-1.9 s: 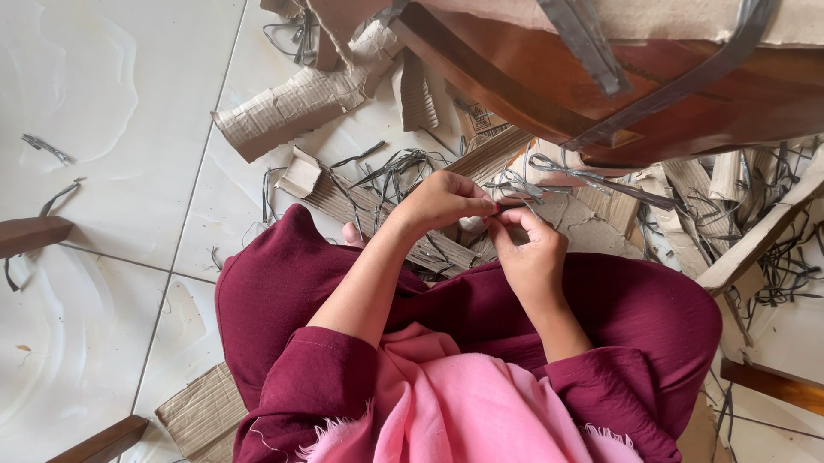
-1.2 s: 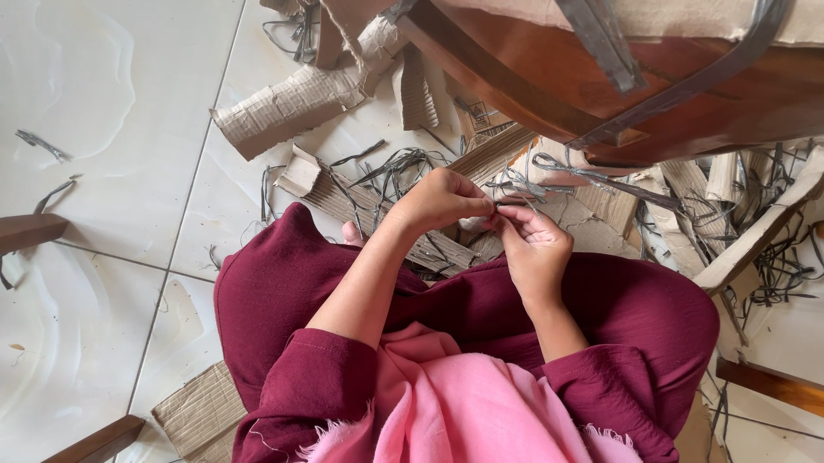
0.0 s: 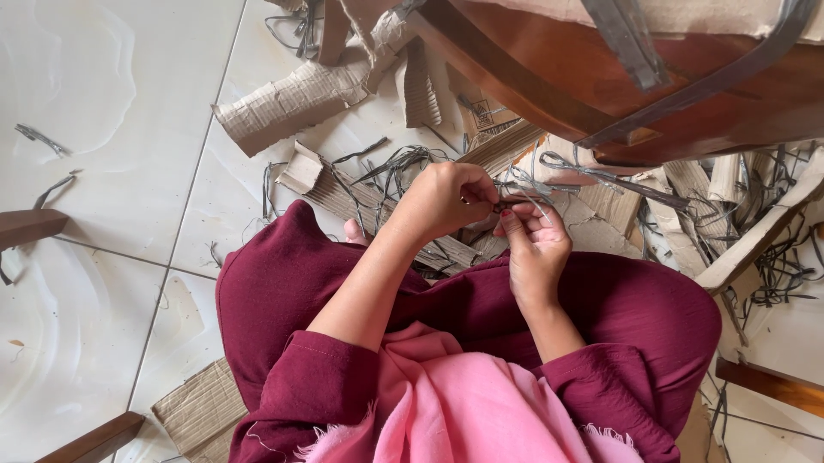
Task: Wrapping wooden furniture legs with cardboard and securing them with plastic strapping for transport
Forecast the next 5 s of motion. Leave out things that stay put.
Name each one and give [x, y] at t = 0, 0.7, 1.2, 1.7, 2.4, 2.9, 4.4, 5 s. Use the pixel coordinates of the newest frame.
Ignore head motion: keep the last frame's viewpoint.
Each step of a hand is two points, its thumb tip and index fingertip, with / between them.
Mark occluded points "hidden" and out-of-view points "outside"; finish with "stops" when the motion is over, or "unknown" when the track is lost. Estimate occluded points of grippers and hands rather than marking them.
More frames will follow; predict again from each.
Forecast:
grey plastic strap: [498, 205] [493, 207] [497, 212] [434, 231] [402, 191] [455, 187] [479, 183] hidden
left hand: [489, 212]/[495, 202] [485, 200]/[479, 193] [489, 183]/[488, 175] [396, 153]/[410, 150] [377, 187]/[409, 169] [411, 191]/[414, 180] [396, 117]/[401, 116] [469, 219]/[477, 217]
right hand: [505, 212]/[516, 211] [493, 217]/[503, 214] [510, 239]/[495, 240] [438, 247]/[434, 235] [423, 243]/[412, 214] [493, 254]/[487, 214] [565, 243]/[558, 239] [622, 191]/[624, 188]

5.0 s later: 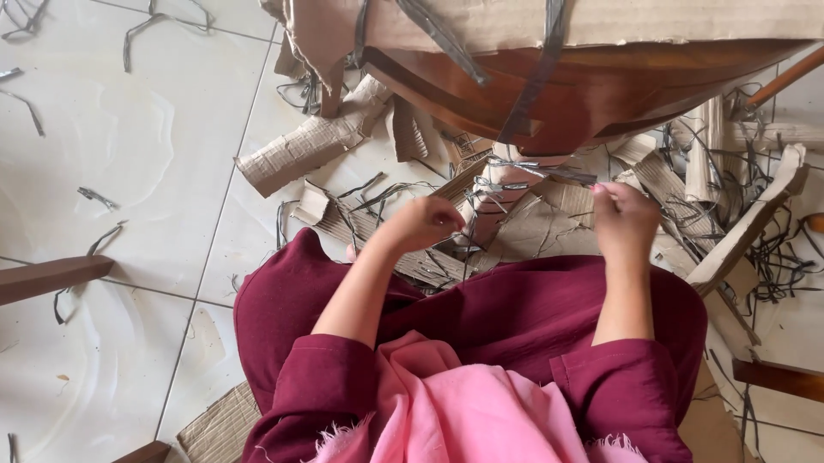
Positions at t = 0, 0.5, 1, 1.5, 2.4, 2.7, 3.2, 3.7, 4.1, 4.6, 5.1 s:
grey plastic strap: hidden [466, 226] [470, 220] [481, 243] [495, 248] [497, 251] [488, 250] [491, 246] [497, 239] [488, 235] [509, 233]
left hand: [455, 227]/[463, 225] [440, 202]/[436, 177] [450, 210]/[453, 205] [466, 243]/[469, 244] [490, 237]/[485, 235] [494, 241]/[490, 238] [492, 244]/[488, 245] [494, 246]/[489, 251] [488, 253]/[488, 253] [471, 253]/[473, 251] [501, 255]/[503, 252]
right hand: [593, 191]/[596, 188] [519, 201]/[523, 212] [515, 220]/[521, 231] [504, 231]/[504, 232] [507, 267]/[509, 275] [493, 272]/[492, 275] [493, 235]/[493, 230] [490, 233]/[493, 240] [516, 218]/[517, 230] [521, 205]/[530, 211] [519, 229]/[511, 233]

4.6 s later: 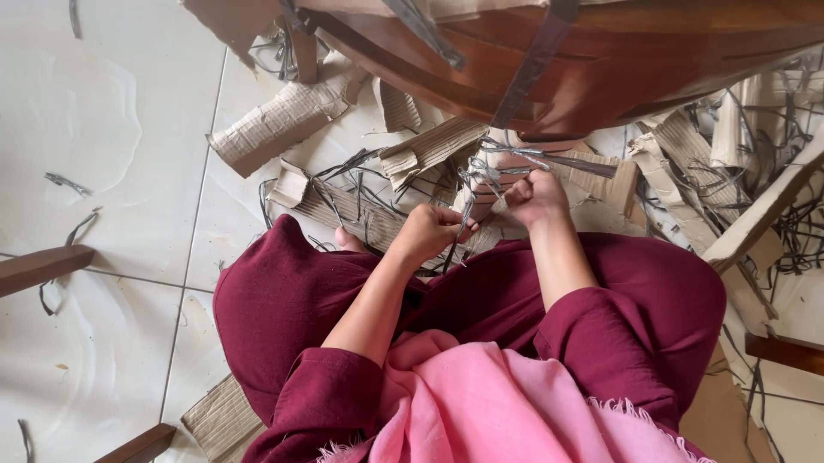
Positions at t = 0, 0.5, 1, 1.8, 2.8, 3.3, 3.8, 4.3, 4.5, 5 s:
grey plastic strap: [487, 212] [509, 215] [517, 218] [498, 222] [504, 224] [505, 220] [499, 216] stops
left hand: [468, 234]/[470, 231] [500, 240]/[502, 235] [500, 227]/[500, 236] [496, 222]/[490, 225] [502, 212]/[496, 211] [507, 210]/[500, 210] [495, 210]/[493, 217] [495, 213]/[494, 222] stops
right hand: [524, 177]/[534, 183] [520, 208]/[511, 212] [535, 215]/[529, 222] [502, 219]/[503, 215] [515, 237]/[513, 232] [493, 210]/[495, 212] [505, 220]/[510, 211] [500, 216]/[502, 207] [504, 216]/[499, 206] [503, 211]/[503, 195]

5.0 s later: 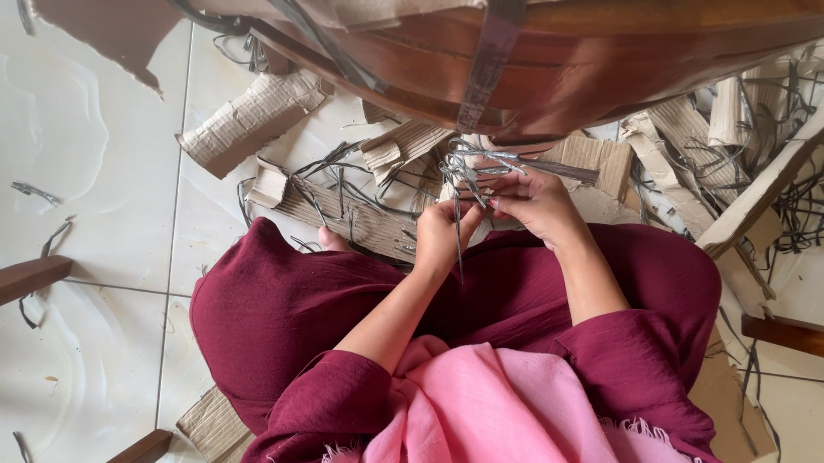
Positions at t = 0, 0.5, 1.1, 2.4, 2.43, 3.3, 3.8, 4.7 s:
grey plastic strap: [487, 206] [488, 207] [488, 206] [416, 215] [412, 214] [369, 195] [432, 254] hidden
left hand: [482, 211]/[480, 213] [482, 214]/[478, 214] [483, 221]/[477, 218] [345, 187]/[366, 183] [339, 182]/[361, 176] [315, 172]/[340, 155] [393, 217]/[398, 226] [405, 192]/[413, 164]
right hand: [491, 204]/[490, 186] [491, 203]/[491, 180] [493, 202]/[493, 195] [459, 248]/[464, 249] [454, 248]/[459, 249] [397, 204]/[406, 202] [430, 239]/[424, 241] [529, 183]/[536, 188]

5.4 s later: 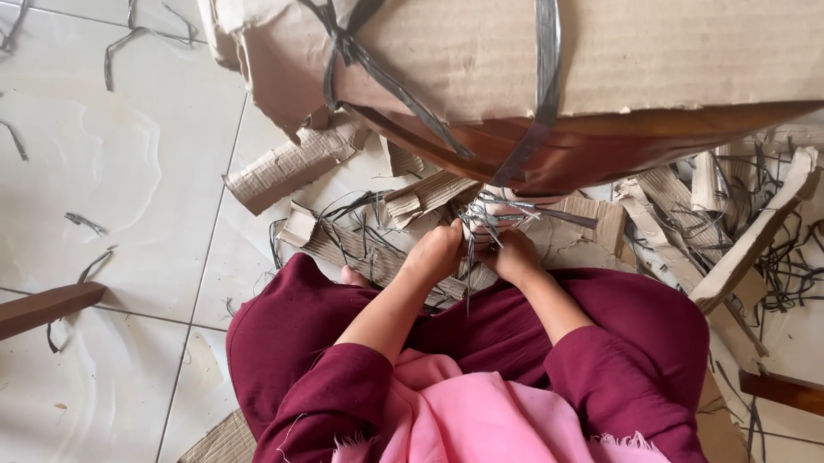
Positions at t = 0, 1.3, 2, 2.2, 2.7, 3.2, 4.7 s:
grey plastic strap: [474, 251] [471, 217] [472, 214] [473, 221] [472, 256] [456, 258] [467, 245]
left hand: [463, 250]/[456, 233] [454, 210]/[460, 188] [453, 197]/[464, 189] [453, 219]/[455, 214] [467, 251]/[464, 247] [454, 238]/[452, 231] [464, 251]/[460, 242]
right hand: [468, 253]/[491, 256] [520, 232]/[523, 203] [519, 213]/[524, 214] [505, 216]/[500, 218] [489, 257]/[489, 255] [443, 278]/[448, 275] [466, 245]/[468, 250]

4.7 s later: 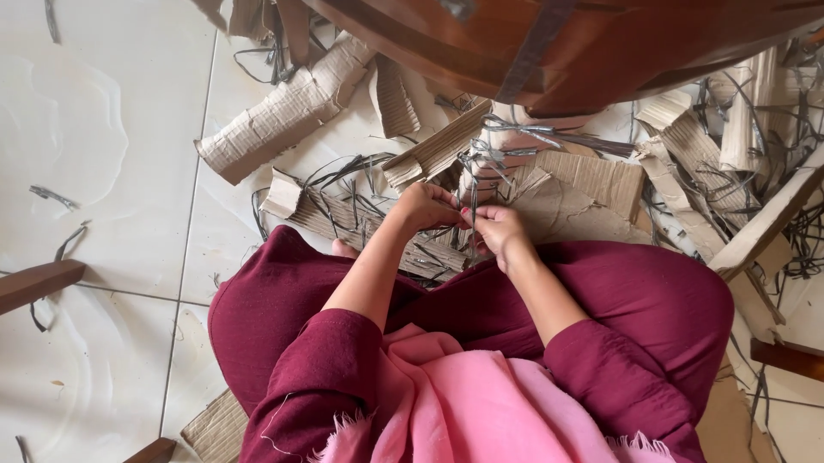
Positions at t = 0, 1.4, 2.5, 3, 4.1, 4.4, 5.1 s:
grey plastic strap: [465, 212] [460, 203] [458, 205] [455, 211] [463, 215] [472, 206] [483, 210]
left hand: [462, 220]/[457, 209] [461, 210]/[438, 208] [444, 203]/[454, 207] [438, 188]/[444, 200] [452, 199]/[459, 207] [454, 185]/[456, 190] [471, 201]/[464, 189]
right hand: [465, 213]/[466, 217] [465, 205]/[475, 205] [457, 209]/[468, 206] [458, 210]/[468, 209] [464, 229]/[459, 224] [504, 220]/[494, 216] [503, 224]/[492, 221]

